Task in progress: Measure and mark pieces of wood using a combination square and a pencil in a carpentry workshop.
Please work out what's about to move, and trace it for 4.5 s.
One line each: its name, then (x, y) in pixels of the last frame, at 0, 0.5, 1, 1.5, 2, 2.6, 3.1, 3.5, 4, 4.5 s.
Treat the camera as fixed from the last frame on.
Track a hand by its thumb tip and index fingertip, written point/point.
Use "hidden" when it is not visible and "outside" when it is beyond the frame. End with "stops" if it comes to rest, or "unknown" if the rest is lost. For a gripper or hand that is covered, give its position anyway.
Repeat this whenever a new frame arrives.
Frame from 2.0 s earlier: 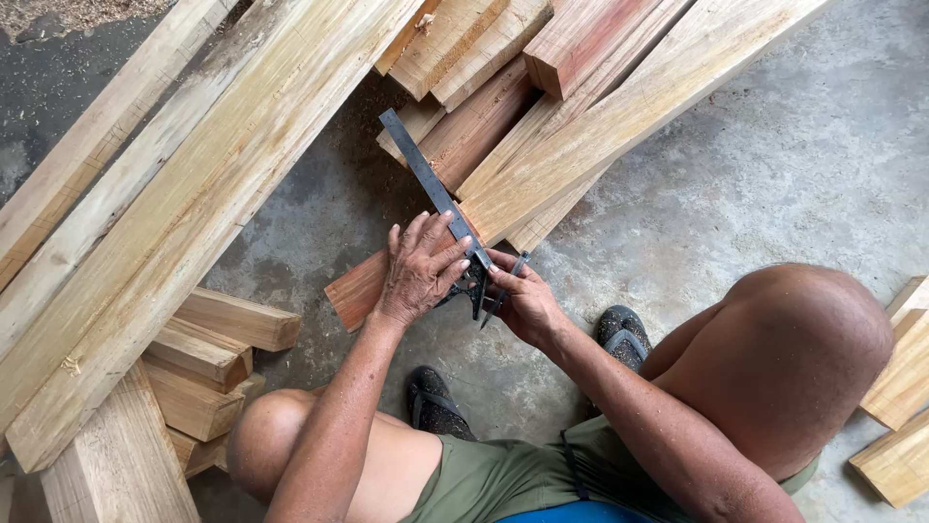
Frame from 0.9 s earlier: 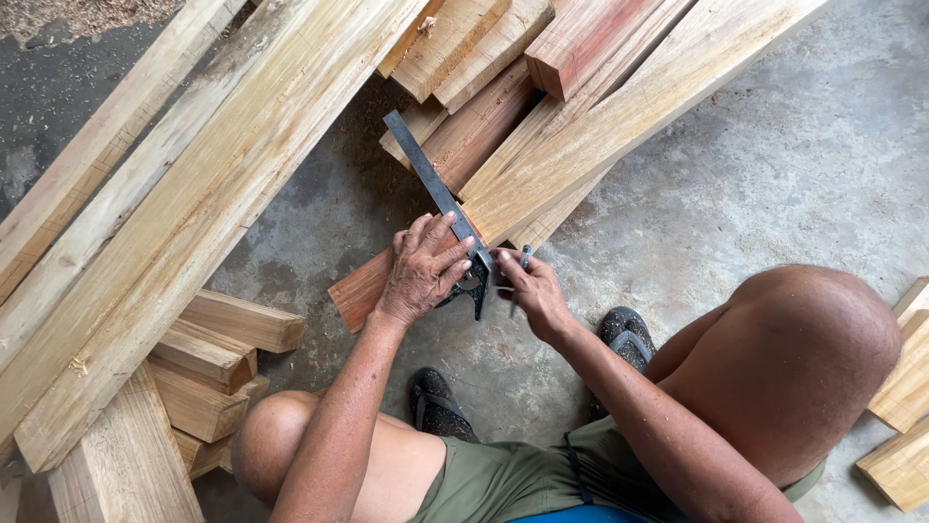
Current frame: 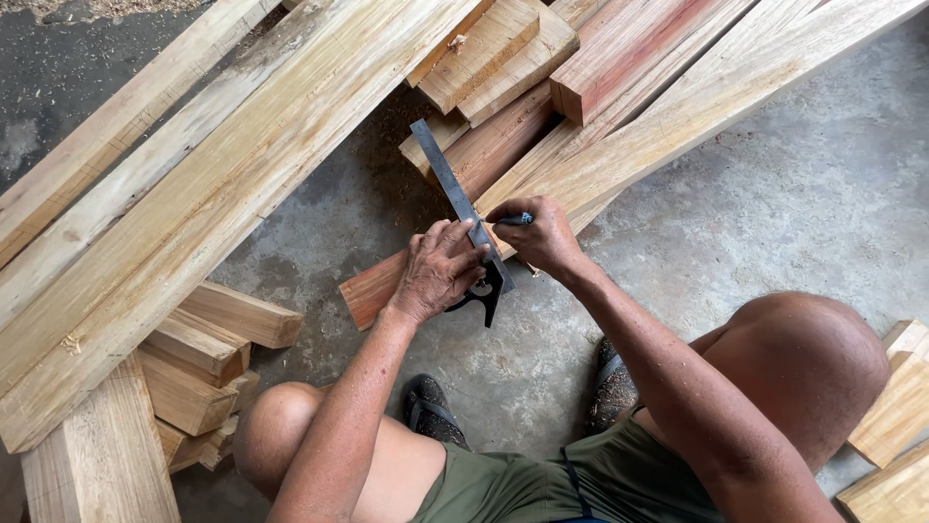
combination square: (467, 218) (467, 219) (405, 232) (297, 257) (387, 250) (418, 254) (420, 261) (419, 252) (419, 234) (421, 231)
blue marking pen: (509, 221) (542, 243) (465, 296) (470, 238) (464, 284) (486, 293) (489, 290) (498, 285) (508, 282) (515, 273)
short reddish wood block: (395, 280) (397, 279) (407, 264) (401, 279) (433, 256) (433, 256) (439, 252) (413, 265) (420, 260) (419, 260)
left hand: (481, 273)/(490, 251) (483, 272)/(486, 252) (432, 265)/(415, 248) (305, 281)/(328, 272) (401, 254)/(405, 265) (434, 258)/(438, 256) (409, 299)/(398, 239) (450, 289)/(421, 220) (488, 264)/(483, 221) (492, 271)/(483, 222)
right hand: (498, 229)/(491, 222) (520, 253)/(534, 269) (442, 311)/(441, 295) (458, 289)/(419, 236) (455, 312)/(446, 271) (471, 320)/(464, 277) (491, 311)/(478, 274) (489, 303)/(485, 273) (498, 292)/(484, 261) (504, 288)/(494, 257)

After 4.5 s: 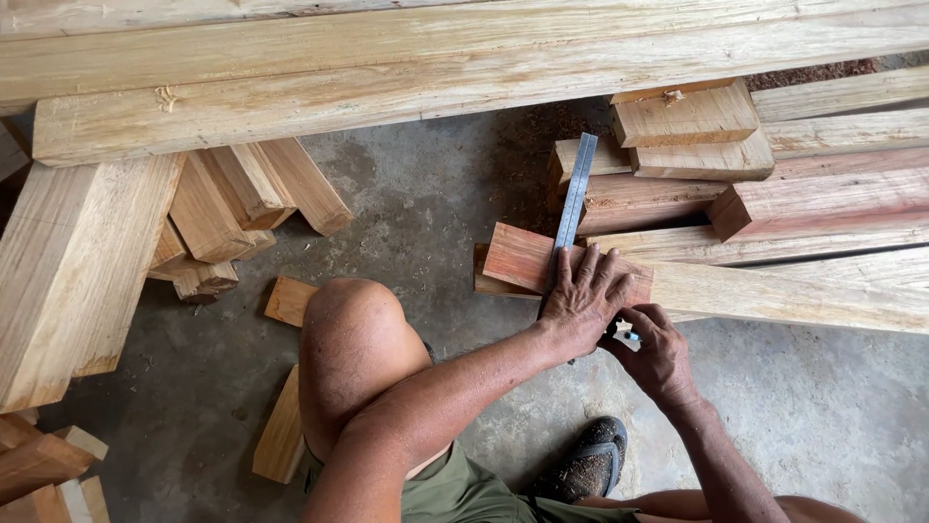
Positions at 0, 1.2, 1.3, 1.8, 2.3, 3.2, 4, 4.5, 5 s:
combination square: (565, 240) (565, 239) (566, 239) (565, 243) (563, 230) (569, 219) (570, 216) (576, 193) (574, 193)
blue marking pen: (627, 336) (630, 337) (631, 338) (635, 264) (566, 238) (543, 244) (543, 241) (549, 213) (549, 218)
short reddish wood block: (563, 267) (566, 267) (567, 267) (563, 272) (549, 261) stops
left hand: (600, 318)/(629, 273) (601, 329)/(631, 274) (595, 331)/(630, 273) (591, 333)/(626, 273) (586, 326)/(598, 296) (597, 313)/(619, 276) (606, 306)/(619, 276) (595, 312)/(618, 287) (592, 312)/(623, 276)
right hand: (605, 341)/(617, 309) (605, 341)/(615, 308) (605, 341)/(616, 307) (630, 253)/(628, 254) (556, 251)/(572, 233) (532, 253)/(545, 232) (532, 251)/(544, 229) (538, 223)/(547, 197) (541, 227)/(550, 206)

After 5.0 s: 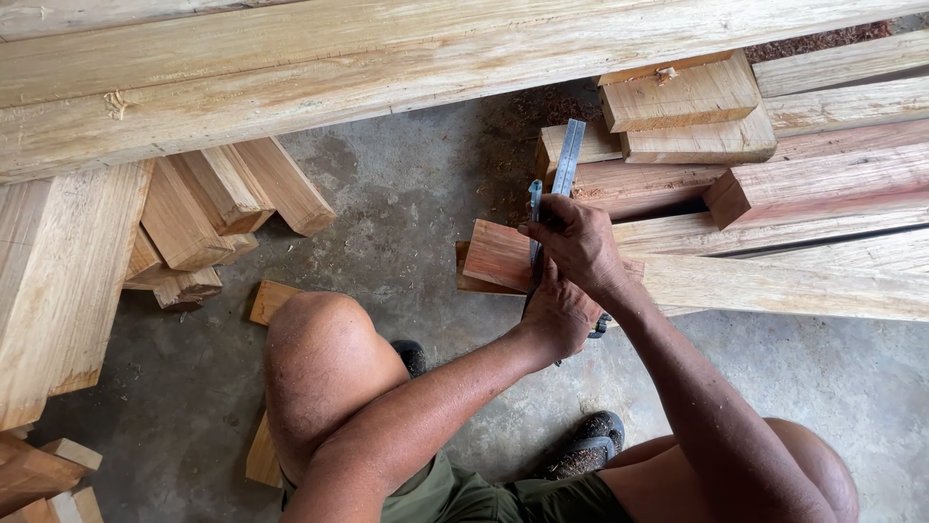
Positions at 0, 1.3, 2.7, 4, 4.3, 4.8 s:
combination square: (562, 189) (541, 233) (542, 239) (583, 237) (729, 223) (875, 267)
blue marking pen: (534, 218) (601, 320) (642, 250) (698, 238) (705, 344) (860, 385)
short reddish wood block: (531, 261) (551, 263) (551, 265) (553, 274) (553, 274) (578, 279)
left hand: (584, 314)/(615, 275) (571, 317)/(602, 262) (576, 307)/(606, 259) (635, 307)/(614, 288) (698, 264)/(677, 224) (707, 340)/(734, 235)
right hand: (526, 229)/(535, 206) (588, 339)/(600, 305) (627, 261)/(619, 251) (669, 236)/(677, 223) (712, 309)/(662, 294) (850, 346)/(825, 301)

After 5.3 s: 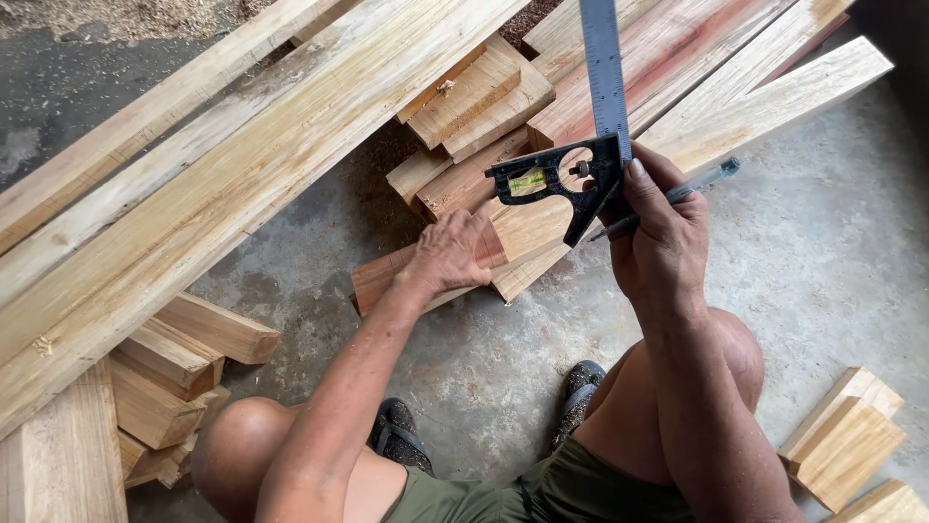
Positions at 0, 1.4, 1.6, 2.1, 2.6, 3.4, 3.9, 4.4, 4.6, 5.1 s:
combination square: (610, 123) (459, 254) (459, 251) (456, 247) (458, 251) (457, 249) stops
blue marking pen: (668, 199) (515, 311) (513, 310) (511, 310) (510, 313) (510, 312) (511, 310) (524, 269) (514, 276) (515, 281)
short reddish wood block: (427, 266) (464, 256) (465, 258) (463, 262) (464, 262) (466, 260) (466, 260) (464, 256) stops
left hand: (489, 279)/(488, 197) (464, 296)/(444, 247) (461, 296)/(460, 258) (462, 295)/(468, 280) (461, 298)/(469, 283) (463, 298)/(469, 282) (462, 297)/(470, 281) stops
right hand: (639, 167)/(622, 140) (491, 296)/(481, 290) (491, 295)/(481, 289) (493, 294)/(481, 287) (490, 294)/(479, 288) (490, 294)/(479, 288) (490, 293)/(479, 288) (502, 255)/(505, 261) (498, 274)/(496, 264) (500, 285)/(499, 277)

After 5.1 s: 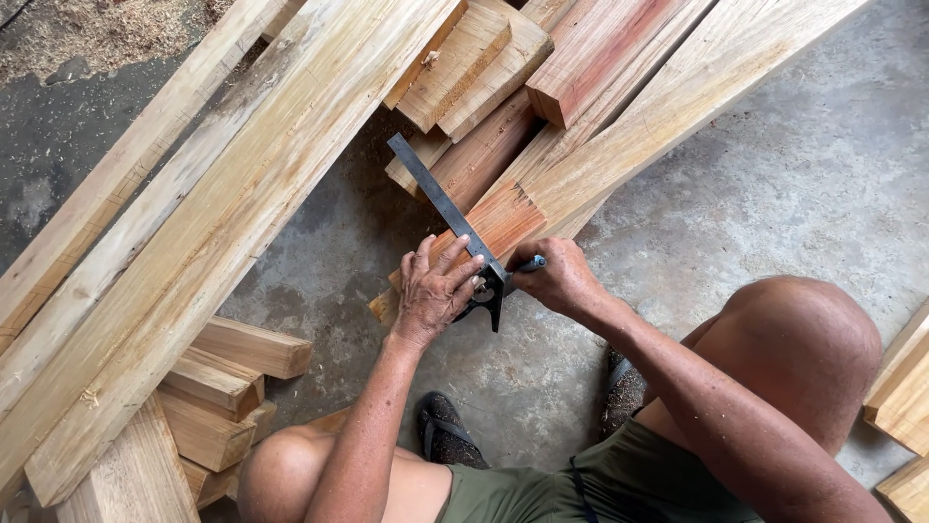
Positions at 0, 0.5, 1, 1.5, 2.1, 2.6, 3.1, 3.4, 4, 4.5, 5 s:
combination square: (463, 232) (456, 223) (453, 222) (453, 226) (448, 259) (358, 283) (386, 286) (388, 285) (375, 273) (378, 262) (377, 262)
blue marking pen: (528, 266) (498, 219) (502, 234) (505, 203) (506, 273) (457, 309) (459, 307) (461, 301) (459, 302) (466, 289) (464, 289)
short reddish wood block: (479, 238) (458, 247) (453, 246) (444, 254) (467, 239) (430, 267) (425, 256) (428, 259) (427, 268) (436, 261) (437, 261)
left hand: (477, 281)/(481, 263) (475, 283)/(480, 260) (475, 285)/(481, 264) (473, 286)/(479, 264) (449, 273)/(432, 255) (384, 315)/(375, 290) (385, 305)/(387, 302) (394, 322)/(372, 264) (443, 326)/(421, 259) (450, 292)/(434, 245) (458, 304)/(435, 246)
right hand: (513, 272)/(510, 263) (482, 222)/(479, 209) (485, 242)/(482, 229) (470, 207)/(481, 212) (470, 292)/(472, 286) (449, 330)/(438, 284) (464, 325)/(446, 293) (466, 319)/(450, 289) (456, 322)/(444, 291) (462, 307)/(451, 278) (458, 309)/(447, 277)

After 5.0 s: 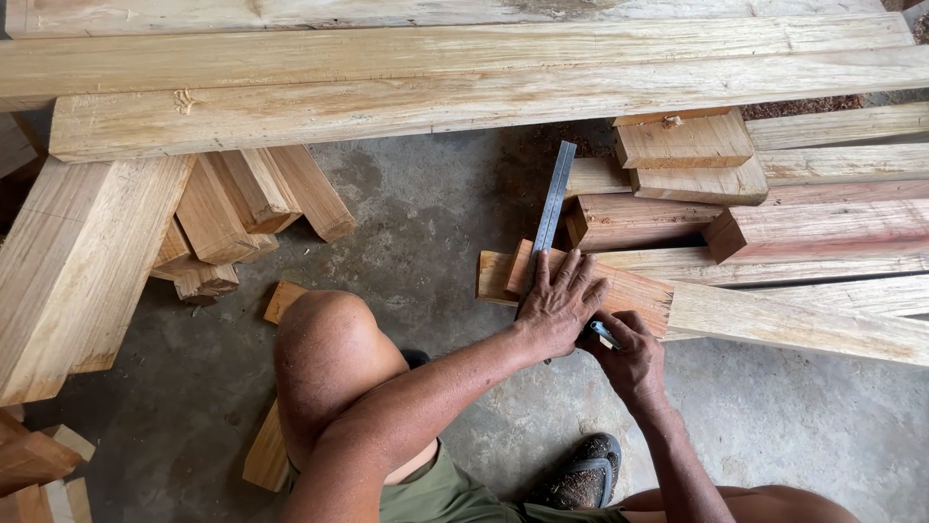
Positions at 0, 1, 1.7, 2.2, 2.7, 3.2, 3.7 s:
combination square: (543, 245) (542, 245) (543, 247) (546, 236) (552, 239) (552, 232) (559, 185)
blue marking pen: (602, 333) (602, 333) (606, 332) (537, 261) (533, 264) (561, 236) (541, 207)
left hand: (572, 335)/(606, 279) (572, 334)/(607, 277) (568, 332)/(606, 278) (567, 332)/(587, 285) (595, 324)/(608, 274) (586, 329)/(602, 282) (573, 328)/(601, 286)
right hand: (581, 342)/(594, 311) (582, 342)/(592, 310) (588, 341)/(597, 310) (524, 266)/(536, 261) (531, 271)/(536, 267) (547, 246)/(553, 248) (528, 211)/(545, 212)

